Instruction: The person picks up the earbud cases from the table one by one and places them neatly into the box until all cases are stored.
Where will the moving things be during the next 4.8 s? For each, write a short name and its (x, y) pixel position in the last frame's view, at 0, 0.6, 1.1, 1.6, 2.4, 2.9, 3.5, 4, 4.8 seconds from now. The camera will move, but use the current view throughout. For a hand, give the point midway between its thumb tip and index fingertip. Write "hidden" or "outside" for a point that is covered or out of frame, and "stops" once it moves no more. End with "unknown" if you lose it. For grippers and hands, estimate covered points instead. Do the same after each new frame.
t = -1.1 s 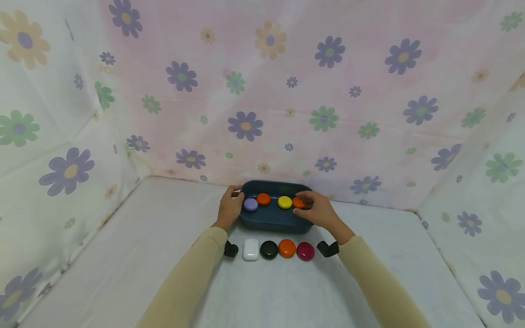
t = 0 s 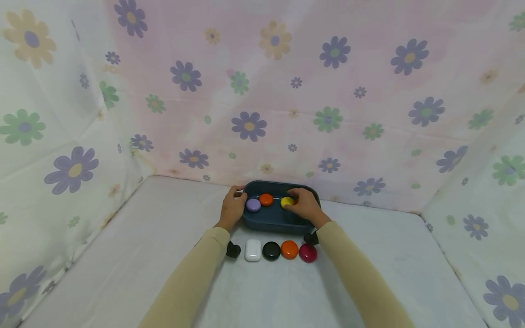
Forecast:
yellow round earbud case: (287, 202) (287, 203) (287, 203) (287, 203) (287, 197) (285, 201) (284, 211) (273, 226) (256, 264)
right hand: (281, 199) (281, 202) (281, 203) (281, 203) (281, 198) (278, 203) (278, 213) (267, 229) (250, 267)

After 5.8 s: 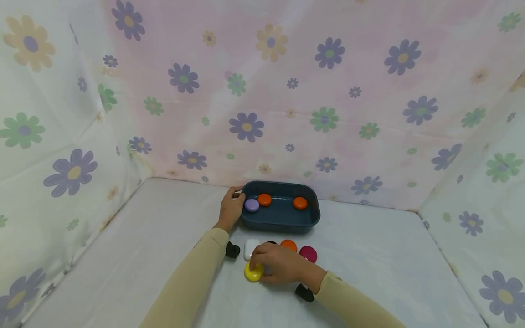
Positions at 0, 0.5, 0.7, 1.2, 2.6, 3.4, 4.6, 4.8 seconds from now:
right hand: (250, 275) (255, 261) (261, 250) (274, 222) (288, 205) (292, 205) (284, 207) (283, 207)

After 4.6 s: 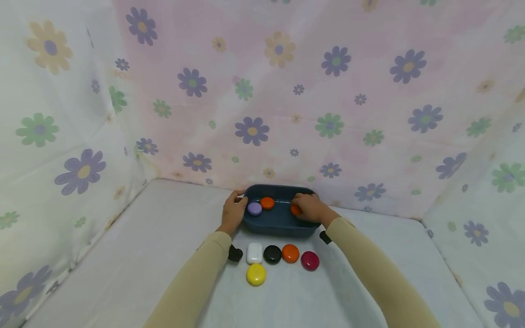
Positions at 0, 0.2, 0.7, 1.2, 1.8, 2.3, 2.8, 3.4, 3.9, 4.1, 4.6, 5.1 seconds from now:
orange round earbud case: (296, 210) (295, 210) (294, 211) (294, 216) (289, 234) (281, 254) (277, 269) (275, 273) stops
right hand: (288, 211) (286, 211) (285, 212) (283, 218) (277, 237) (270, 257) (266, 272) (264, 277) (264, 262) (265, 245) (267, 214) (266, 203)

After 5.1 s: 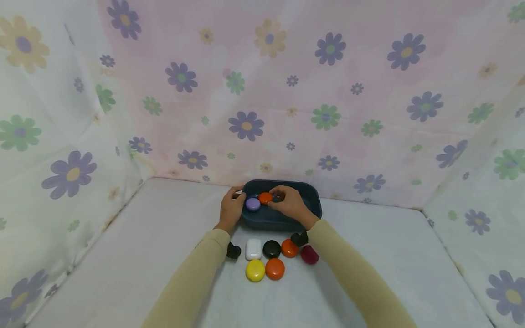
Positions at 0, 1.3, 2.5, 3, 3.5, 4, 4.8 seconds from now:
orange round earbud case: (265, 198) (266, 198) (265, 198) (266, 197) (268, 197) (276, 203) (287, 217)
right hand: (264, 199) (259, 198) (259, 199) (259, 198) (261, 198) (270, 204) (281, 220)

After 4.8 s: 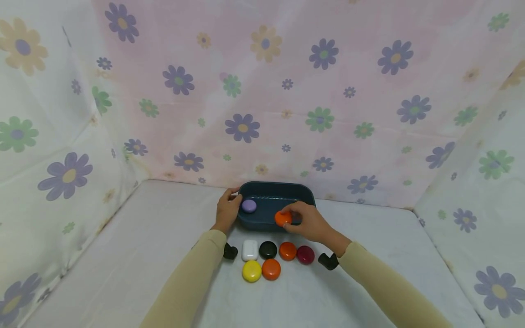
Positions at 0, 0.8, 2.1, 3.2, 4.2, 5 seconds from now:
orange round earbud case: (283, 218) (289, 244) (290, 267) stops
right hand: (277, 220) (283, 247) (284, 270) (281, 255) (260, 206) (243, 199)

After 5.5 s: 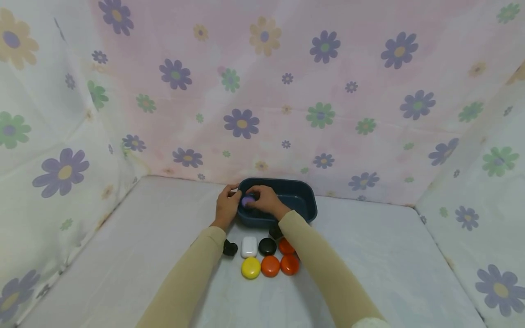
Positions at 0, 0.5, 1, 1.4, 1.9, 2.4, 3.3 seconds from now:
purple round earbud case: (248, 202) (248, 201) (250, 200) (251, 199) (251, 194) (271, 198) (307, 250)
right hand: (241, 198) (242, 202) (243, 202) (245, 200) (245, 194) (265, 200) (299, 253)

